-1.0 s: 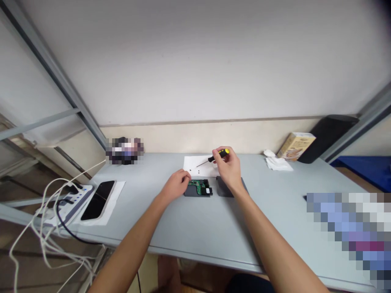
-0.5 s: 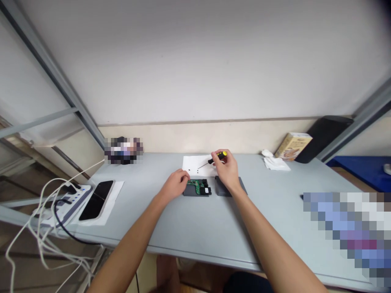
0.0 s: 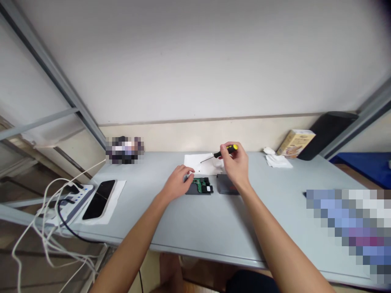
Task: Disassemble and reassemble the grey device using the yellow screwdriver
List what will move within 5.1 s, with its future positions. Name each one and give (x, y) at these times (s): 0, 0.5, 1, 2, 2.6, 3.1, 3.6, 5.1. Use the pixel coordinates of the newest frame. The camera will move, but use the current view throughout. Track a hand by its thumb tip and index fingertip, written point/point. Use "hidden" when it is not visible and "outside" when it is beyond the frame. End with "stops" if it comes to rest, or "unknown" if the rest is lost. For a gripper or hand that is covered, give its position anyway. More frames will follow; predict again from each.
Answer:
yellow and black screwdriver: (221, 154) (218, 159) (218, 158) (236, 187) (225, 192) (214, 191) (239, 172) (228, 173)
grey device body with circuit board: (199, 186) (199, 186) (199, 186) (201, 187) (198, 188) (201, 190) (206, 192) (206, 192)
grey device cover: (229, 185) (229, 185) (229, 185) (220, 184) (211, 188) (203, 188) stops
left hand: (192, 175)/(195, 174) (195, 173)/(195, 175) (191, 169)/(192, 170) (196, 176)/(197, 179) (195, 175)/(197, 177) stops
right hand: (222, 145)/(224, 147) (220, 148)/(220, 151) (222, 146)/(222, 151) (223, 189)/(217, 180) (215, 197)/(207, 184) (206, 198)/(200, 185) (255, 156)/(238, 165) (239, 162)/(227, 172)

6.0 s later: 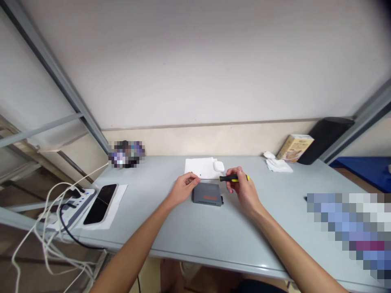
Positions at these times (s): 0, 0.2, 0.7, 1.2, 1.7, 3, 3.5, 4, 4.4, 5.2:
yellow and black screwdriver: (228, 178) (231, 177) (243, 173) (245, 172) (245, 173) (247, 177) (245, 178) (236, 169) (222, 164) (236, 162)
grey device body with circuit board: (207, 196) (207, 196) (207, 196) (208, 188) (202, 186) (205, 187) (206, 187) stops
grey device cover: (207, 193) (207, 193) (207, 194) (208, 184) (203, 180) (206, 180) stops
left hand: (201, 178)/(199, 182) (204, 185)/(199, 175) (203, 208)/(206, 189) (201, 183)/(202, 183) (193, 173)/(192, 186) (204, 185)/(207, 180) (205, 185)/(211, 183) stops
right hand: (238, 167)/(227, 177) (242, 165)/(232, 175) (254, 162)/(243, 171) (258, 162)/(247, 171) (259, 162)/(248, 172) (258, 163)/(251, 174) (255, 164)/(249, 175) (234, 153)/(236, 166) (215, 147)/(218, 157) (246, 147)/(237, 157)

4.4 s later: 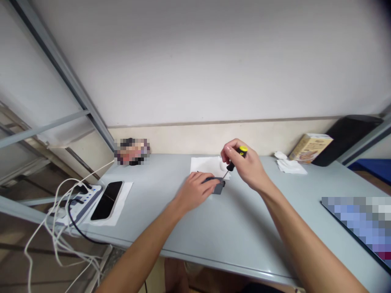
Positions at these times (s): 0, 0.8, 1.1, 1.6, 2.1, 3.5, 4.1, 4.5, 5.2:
yellow and black screwdriver: (233, 164) (246, 162) (227, 160) (220, 164) (220, 165) stops
left hand: (212, 185)/(219, 183) (210, 185)/(220, 184) (211, 183)/(219, 177) (178, 165)/(183, 162) (195, 177)/(199, 171) (195, 174)/(198, 175) stops
right hand: (225, 146)/(228, 156) (257, 146)/(246, 156) (237, 152)/(229, 157) (226, 156)/(221, 160) (226, 156)/(221, 160) (230, 155)/(223, 160) stops

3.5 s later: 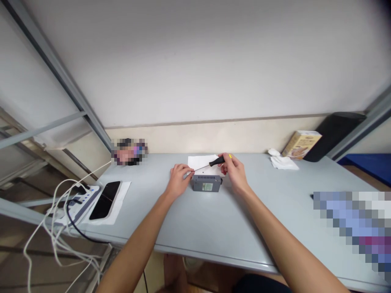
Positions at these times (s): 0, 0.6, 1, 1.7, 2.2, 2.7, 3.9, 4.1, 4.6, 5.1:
yellow and black screwdriver: (216, 162) (217, 161) (217, 161) (217, 160) (217, 161) (217, 161) (230, 159) (229, 160) stops
left hand: (192, 173)/(195, 173) (193, 172)/(195, 174) (193, 172)/(194, 175) (193, 170)/(193, 173) (193, 171)/(194, 174) (194, 171)/(197, 172) (197, 175)/(202, 176) stops
right hand: (224, 152)/(218, 158) (225, 152)/(219, 158) (224, 152)/(218, 158) (226, 151)/(219, 157) (225, 152)/(218, 157) (225, 151)/(219, 158) (240, 147)/(232, 155) (239, 148)/(231, 155) (236, 149)/(229, 157) (236, 149)/(228, 157)

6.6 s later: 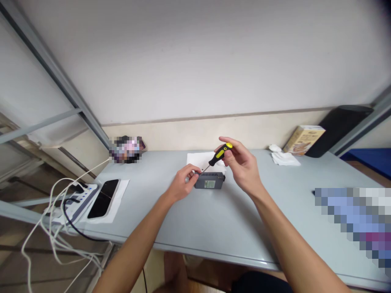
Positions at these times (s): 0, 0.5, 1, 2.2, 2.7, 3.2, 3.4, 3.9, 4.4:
left hand: (198, 175)/(201, 175) (196, 175)/(200, 175) (196, 177)/(199, 175) (187, 171)/(191, 167) (189, 171)/(191, 166) (189, 170)/(191, 171) (189, 170)/(190, 172) (188, 168)/(189, 171) (189, 166)/(191, 163)
right hand: (225, 150)/(219, 140) (222, 153)/(214, 148) (231, 142)/(222, 153) (222, 151)/(215, 156) (224, 151)/(216, 156) (222, 151)/(214, 156) (222, 151)/(215, 156) (223, 150)/(215, 156) (226, 148)/(217, 155)

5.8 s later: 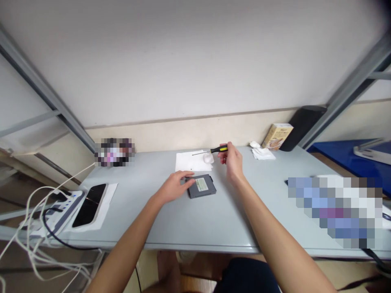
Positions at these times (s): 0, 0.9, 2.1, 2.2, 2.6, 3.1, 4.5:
yellow and black screwdriver: (218, 150) (217, 152) (210, 156) (209, 155) (209, 152) (209, 151) (204, 155)
grey device body with circuit board: (201, 186) (200, 179) stops
grey device cover: (202, 194) (200, 179) stops
left hand: (194, 183)/(195, 175) (191, 175)/(192, 179) (192, 179)/(190, 176) (192, 178)/(190, 176) (192, 178)/(190, 177) (190, 178)/(190, 174) (183, 171)/(184, 171)
right hand: (229, 140)/(220, 147) (229, 140)/(218, 148) (217, 145)/(210, 150) (216, 145)/(210, 145) (219, 144)/(212, 142) (218, 144)/(215, 147) (211, 146)/(208, 149)

